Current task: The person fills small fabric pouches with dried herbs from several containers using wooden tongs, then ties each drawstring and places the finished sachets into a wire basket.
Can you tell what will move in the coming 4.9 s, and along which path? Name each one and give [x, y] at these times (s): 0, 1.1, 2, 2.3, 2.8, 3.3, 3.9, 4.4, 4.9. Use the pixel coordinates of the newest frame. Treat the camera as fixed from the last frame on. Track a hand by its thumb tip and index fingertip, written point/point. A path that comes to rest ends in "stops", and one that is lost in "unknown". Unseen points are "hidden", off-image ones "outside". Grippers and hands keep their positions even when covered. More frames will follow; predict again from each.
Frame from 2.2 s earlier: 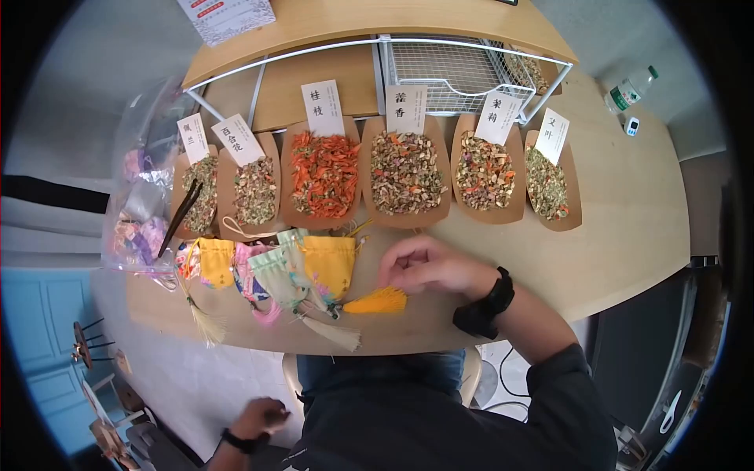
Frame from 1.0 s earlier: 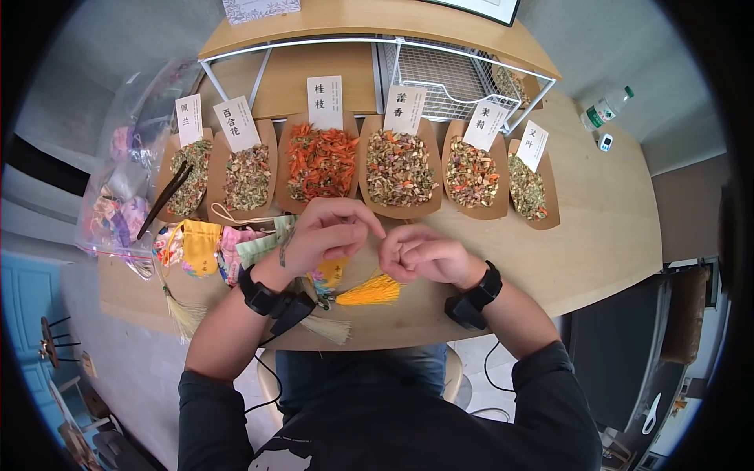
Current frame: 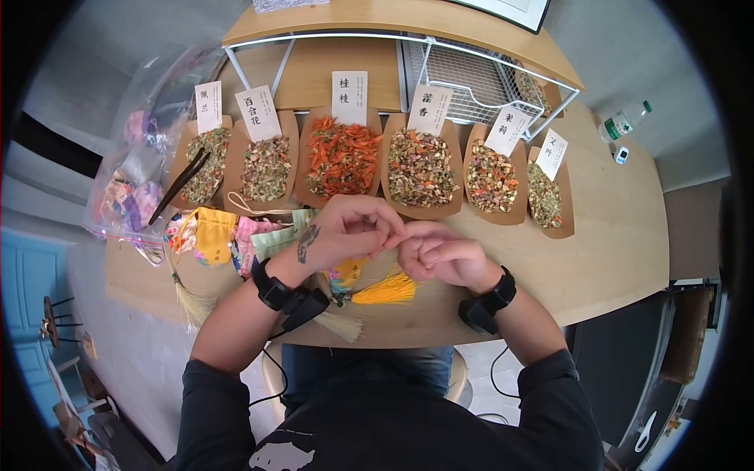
left hand: [380, 242]/[402, 234] [380, 244]/[401, 237] [377, 242]/[399, 237] [383, 247]/[402, 240] [385, 250]/[405, 245] [382, 266]/[406, 258] [385, 255]/[406, 250] [340, 184]/[354, 177] [334, 254]/[361, 221]
right hand: [430, 256]/[385, 244] [431, 259]/[380, 246] [430, 259]/[380, 245] [433, 261]/[386, 245] [432, 262]/[389, 251] [415, 255]/[393, 258] [415, 247]/[402, 255] [399, 264]/[384, 252] [391, 272]/[375, 251]

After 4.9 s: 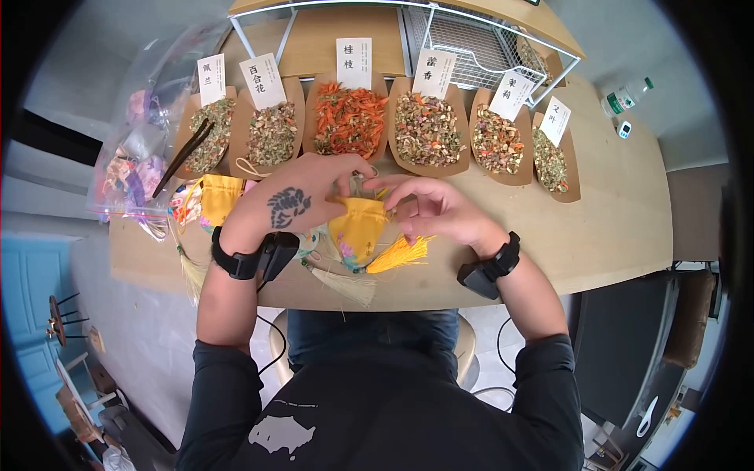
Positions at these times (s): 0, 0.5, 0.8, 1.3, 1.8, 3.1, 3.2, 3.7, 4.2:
yellow drawstring pouch with yellow tassel: [359, 226] [375, 209] [386, 209] [393, 207] [387, 205] [377, 215] [378, 213] [390, 209] [391, 206]
dark wooden tongs: [184, 154] [184, 154] [184, 154] [184, 154] [184, 154] [188, 146] [187, 148] [243, 115] [285, 90]
left hand: [344, 211]/[370, 177] [345, 227]/[363, 216] [358, 233]/[366, 226] [365, 259]/[380, 249] [340, 249]/[372, 237] [181, 158]/[181, 137] [179, 159]/[180, 141] [235, 122]/[232, 107] [285, 92]/[277, 83]
right hand: [402, 227]/[385, 206] [405, 232]/[394, 215] [405, 233]/[393, 228] [407, 234]/[409, 231] [407, 230]/[403, 225] [402, 239]/[399, 231] [403, 237]/[401, 229] [411, 229]/[406, 222] [409, 230]/[408, 221]

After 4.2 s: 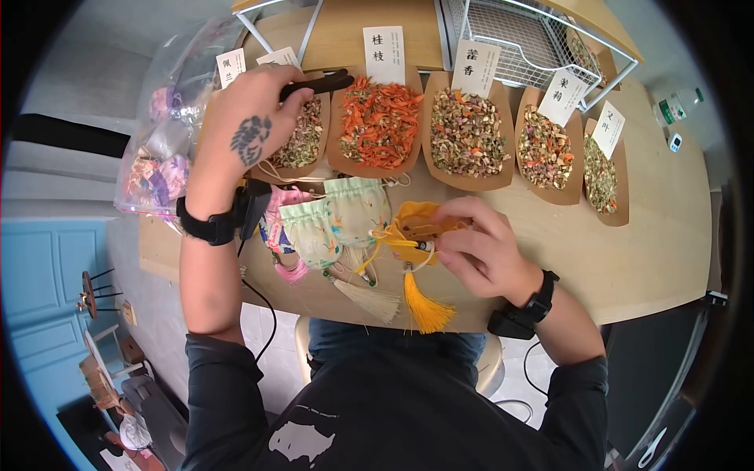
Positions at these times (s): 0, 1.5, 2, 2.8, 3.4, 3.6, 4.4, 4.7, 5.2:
yellow drawstring pouch with yellow tassel: [416, 231] [236, 211] [236, 209] [237, 206] [239, 202] [241, 202] [249, 206] [245, 205] [240, 206]
dark wooden tongs: [304, 88] [181, 151] [203, 161] [211, 156] [194, 154] [187, 161] [192, 181] [196, 140] [209, 152]
left hand: [302, 92]/[295, 82] [181, 154]/[180, 152] [196, 161]/[194, 158] [207, 154]/[206, 149] [194, 156]/[192, 148] [187, 164]/[185, 152] [193, 179]/[192, 165] [194, 141]/[192, 141] [204, 152]/[204, 146]
right hand: [437, 254]/[436, 245] [253, 217]/[238, 203] unknown

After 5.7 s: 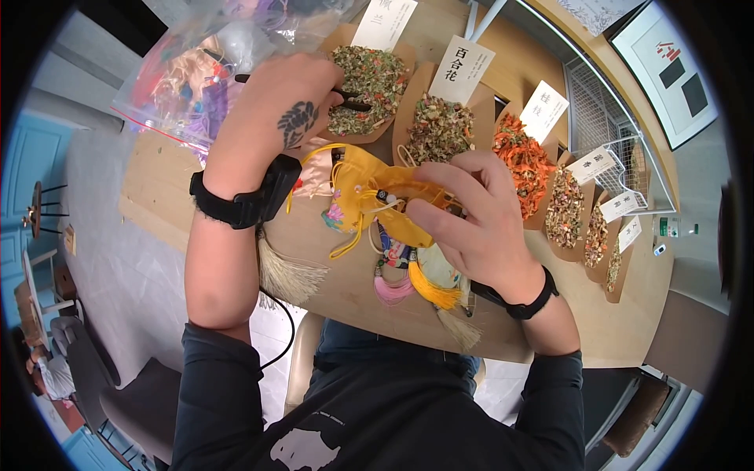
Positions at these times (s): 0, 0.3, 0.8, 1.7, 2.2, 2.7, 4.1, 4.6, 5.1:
dark wooden tongs: [344, 99] [340, 96] [328, 92] [337, 91] [381, 162] [343, 60] [351, 93] [337, 92] [382, 131]
left hand: [330, 93]/[329, 88] [323, 91]/[323, 84] [321, 90]/[320, 81] [318, 86]/[320, 76] [349, 149]/[357, 133] [333, 61]/[322, 57] [334, 83]/[333, 80] [320, 83]/[319, 73] [350, 126]/[354, 108]
right hand: [430, 219]/[403, 212] [433, 219]/[405, 208] [432, 215]/[401, 206] [428, 210]/[403, 201] [423, 211]/[403, 203] [428, 212]/[405, 204] [435, 210]/[405, 201] [433, 206]/[411, 199] [437, 206]/[415, 192]

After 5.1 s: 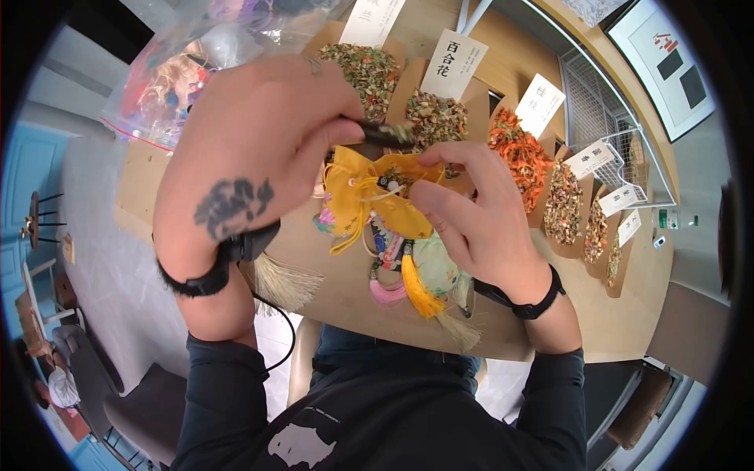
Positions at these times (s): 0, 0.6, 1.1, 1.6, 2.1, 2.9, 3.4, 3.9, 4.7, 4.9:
dark wooden tongs: [370, 132] [336, 92] [362, 88] [308, 88] [332, 110] [331, 99] [342, 107] [346, 123] [313, 112] [316, 112]
left hand: [336, 128]/[339, 109] [320, 93]/[318, 79] [338, 88]/[335, 81] [290, 81]/[281, 79] [323, 107]/[319, 97] [314, 100]/[316, 90] [321, 109]/[323, 89] [327, 127]/[335, 104] [295, 111]/[294, 98] [297, 115]/[304, 99]

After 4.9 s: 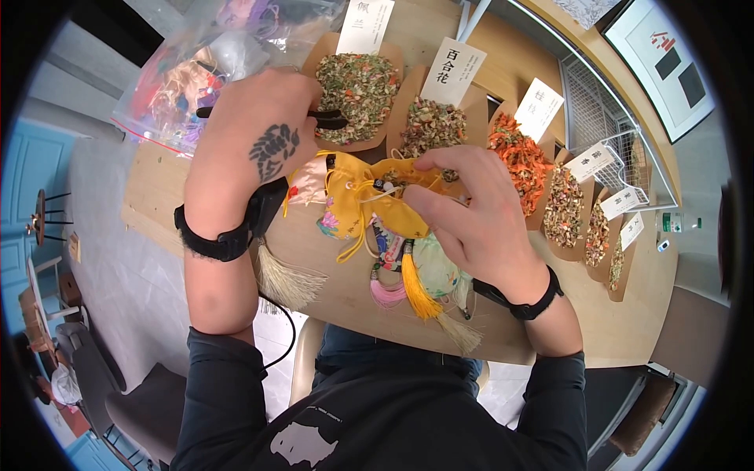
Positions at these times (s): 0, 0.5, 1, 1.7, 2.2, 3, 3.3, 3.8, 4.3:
yellow drawstring pouch with yellow tassel: [396, 198] [397, 198] [396, 199] [398, 198] [397, 196] [396, 200] [399, 199] [500, 244] [567, 314]
dark wooden tongs: [319, 118] [309, 99] [334, 111] [328, 100] [328, 102] [381, 176] [320, 112] [367, 99] [430, 178]
left hand: [302, 120]/[308, 105] [295, 99]/[301, 84] [318, 111]/[316, 102] [314, 104]/[315, 92] [315, 106]/[318, 90] [338, 170]/[363, 147] [301, 126]/[324, 99] [380, 119]/[388, 97] [544, 317]/[551, 303]
right hand: [430, 207]/[406, 197] [433, 208]/[408, 197] [429, 211]/[407, 201] [430, 209]/[409, 199] [431, 207]/[408, 192] [423, 212]/[403, 201] [427, 212]/[410, 201] [515, 273]/[521, 273] [566, 325]/[578, 318]

